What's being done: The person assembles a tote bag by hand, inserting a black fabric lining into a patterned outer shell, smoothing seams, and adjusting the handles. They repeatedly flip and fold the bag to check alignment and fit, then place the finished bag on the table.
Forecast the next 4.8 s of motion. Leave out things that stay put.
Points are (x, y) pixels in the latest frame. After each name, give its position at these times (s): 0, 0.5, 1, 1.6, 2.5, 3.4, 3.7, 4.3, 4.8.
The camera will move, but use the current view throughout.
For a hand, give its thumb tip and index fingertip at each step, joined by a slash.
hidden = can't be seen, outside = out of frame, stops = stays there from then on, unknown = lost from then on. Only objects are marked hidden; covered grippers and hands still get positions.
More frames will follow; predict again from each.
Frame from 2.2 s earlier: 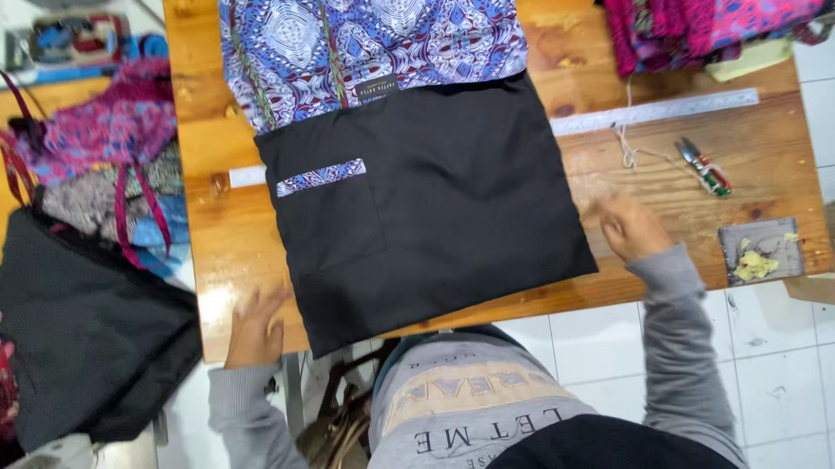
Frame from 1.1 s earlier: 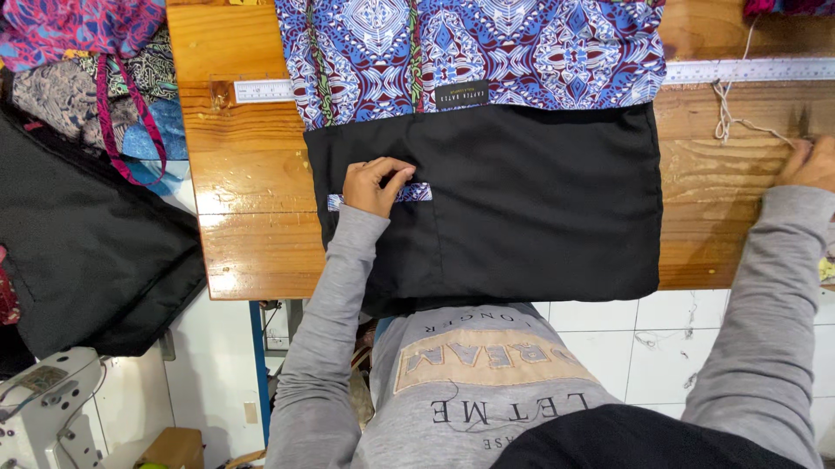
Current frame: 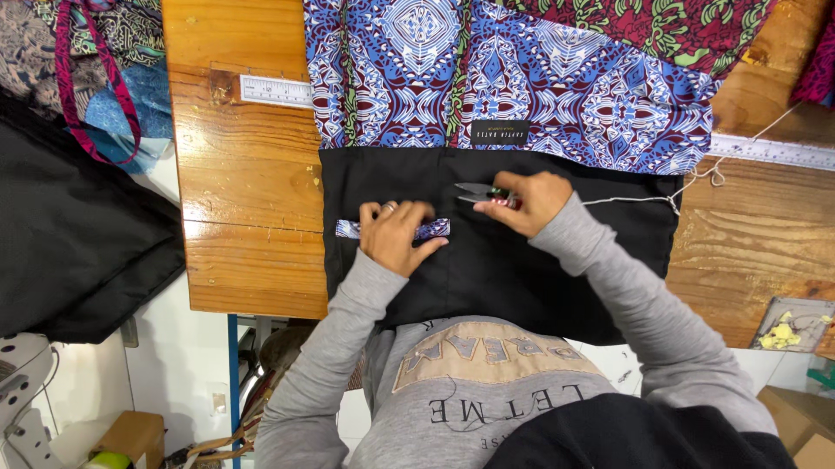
patterned tote bag with black lining: (509, 154) (511, 148) (513, 146) (513, 146) (511, 140) (514, 140) (512, 139) (512, 138) (506, 132)
red and green thread snips: (488, 195) (472, 208) (475, 212) (467, 213) (464, 209) (486, 163) (412, 217) (382, 218) (456, 126)
left hand: (443, 233)/(425, 218) (440, 242)/(430, 244) (444, 246)/(432, 246) (445, 243)/(433, 245) (442, 238)/(430, 241) (397, 247)/(380, 240) (376, 237)/(369, 231) (371, 231)/(358, 221) (346, 136)/(335, 128)
right hand: (478, 211)/(501, 197) (466, 227)/(492, 203) (470, 226)/(511, 207) (462, 231)/(491, 205) (461, 225)/(489, 206) (472, 186)/(495, 176) (413, 228)/(433, 221) (385, 223)/(406, 217) (464, 131)/(475, 133)

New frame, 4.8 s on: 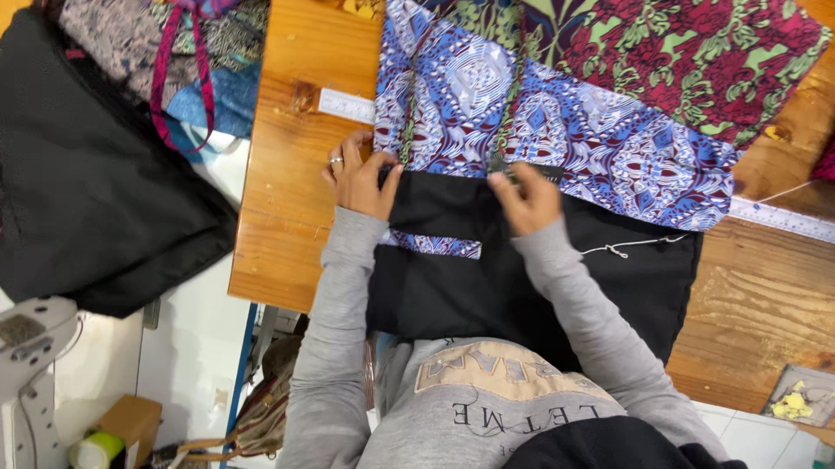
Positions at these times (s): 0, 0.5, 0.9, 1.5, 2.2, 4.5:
patterned tote bag with black lining: (548, 182) (510, 197) (512, 189) (527, 188) (538, 175) (762, 10)
red and green thread snips: (506, 173) (675, 232) (823, 283) stops
left hand: (400, 170)/(391, 162) (357, 179)/(352, 174) (348, 181)/(344, 174) (348, 164)/(344, 153) (427, 244)/(428, 197) unknown
right hand: (508, 177)/(518, 180) outside (674, 239)/(688, 228) (691, 204)/(694, 219) (591, 250)/(622, 211) outside

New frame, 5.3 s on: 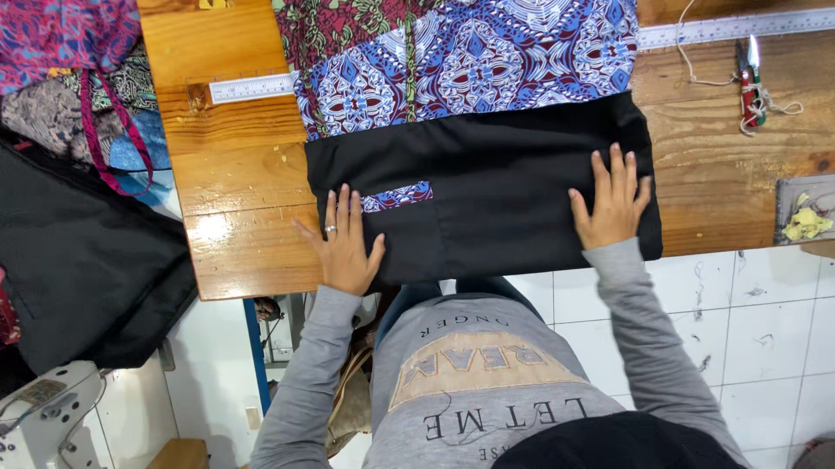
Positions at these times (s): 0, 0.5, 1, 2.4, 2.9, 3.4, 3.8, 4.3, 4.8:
left hand: (384, 236)/(357, 194) (432, 205)/(416, 208) (427, 205)/(415, 194) (429, 207)/(415, 210) (428, 209)/(414, 211) (429, 208)/(414, 212) (430, 209)/(415, 214) (434, 213)/(420, 216) (435, 215)/(422, 219)
right hand: (562, 193)/(582, 156) (731, 92)/(748, 73) (701, 102)/(703, 93) (442, 196)/(449, 179) (441, 195)/(448, 180) (439, 199)/(444, 184) (441, 200)/(447, 185) stops

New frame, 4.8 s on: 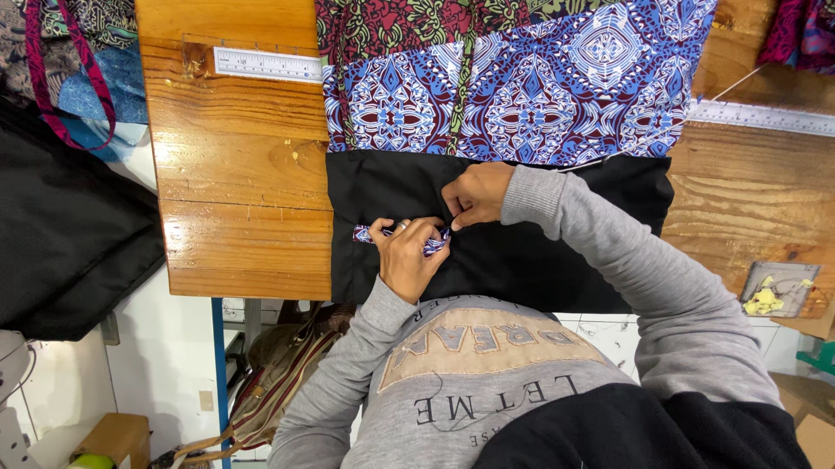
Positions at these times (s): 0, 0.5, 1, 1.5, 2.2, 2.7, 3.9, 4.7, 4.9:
patterned tote bag with black lining: (504, 152) (505, 150) (512, 148) (510, 150) (519, 149) (516, 145) (515, 151) (524, 157) (528, 151)
red and green thread snips: hidden (509, 169) (479, 239) (491, 233) (462, 232) (448, 203) hidden (501, 171) (488, 168)
left hand: (447, 242)/(433, 244) (437, 234)/(423, 227) (396, 202)/(398, 194) (315, 193)/(321, 182) (339, 216)/(334, 195) (390, 238)/(353, 188) (327, 197)/(320, 181) (443, 174)/(442, 156) (444, 175)/(442, 164)
right hand: (458, 230)/(466, 214) (491, 189)/(502, 162) (484, 223)/(469, 203) (503, 222)/(474, 197) (456, 234)/(445, 205) (441, 216)/(447, 202) (756, 248)/(786, 232) (502, 185)/(518, 169) (478, 181)/(493, 163)

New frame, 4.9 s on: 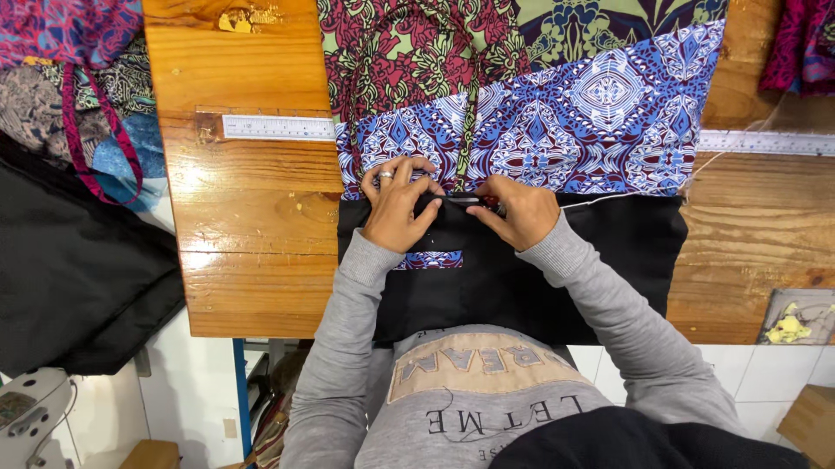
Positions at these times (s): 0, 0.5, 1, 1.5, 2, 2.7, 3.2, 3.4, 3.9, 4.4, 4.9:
patterned tote bag with black lining: (519, 180) (514, 189) (513, 179) (473, 96) (475, 58) (431, 169) (425, 173) (424, 168) (418, 196) (423, 216) (451, 229)
red and green thread snips: (478, 201) (581, 170) (684, 238) (774, 297) stops
left hand: (438, 207)/(436, 197) (383, 197)/(384, 183) (369, 269)/(368, 247) (418, 180)/(401, 128) (319, 255)/(289, 224) (388, 182)/(371, 199) (396, 220)/(381, 222) (388, 213)/(384, 213) (359, 236)/(385, 215) (436, 241)/(460, 218) (334, 269)/(364, 243)
right hand: (471, 212)/(485, 194) (570, 176)/(590, 161) unknown

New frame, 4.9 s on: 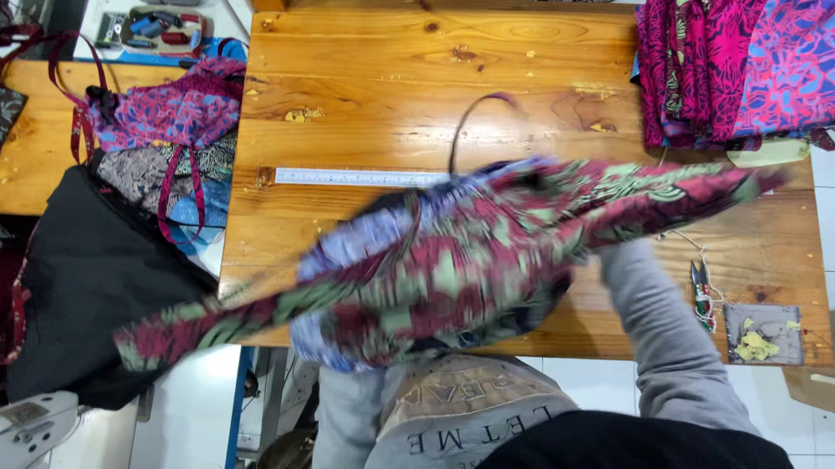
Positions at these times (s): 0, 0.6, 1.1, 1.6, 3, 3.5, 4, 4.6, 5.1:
patterned tote bag with black lining: (437, 261) (465, 140) (405, 138) (448, 280) (457, 278) (468, 297) (454, 302) (476, 329) (444, 301)
left hand: (342, 286)/(367, 265) (291, 183)/(303, 157) (187, 212)/(204, 150) (362, 273)/(348, 279) (324, 236)/(325, 228) (340, 247)/(343, 233) (323, 229)/(326, 220) (339, 355)/(340, 356) (298, 272)/(293, 266)
right hand: (633, 174)/(608, 164) (556, 144)/(575, 118) (512, 168)/(522, 148) (539, 245)/(543, 243) (634, 254)/(637, 252) (608, 311)/(617, 317) (599, 371)/(579, 361) (623, 314)/(623, 304) (608, 303)/(604, 282)

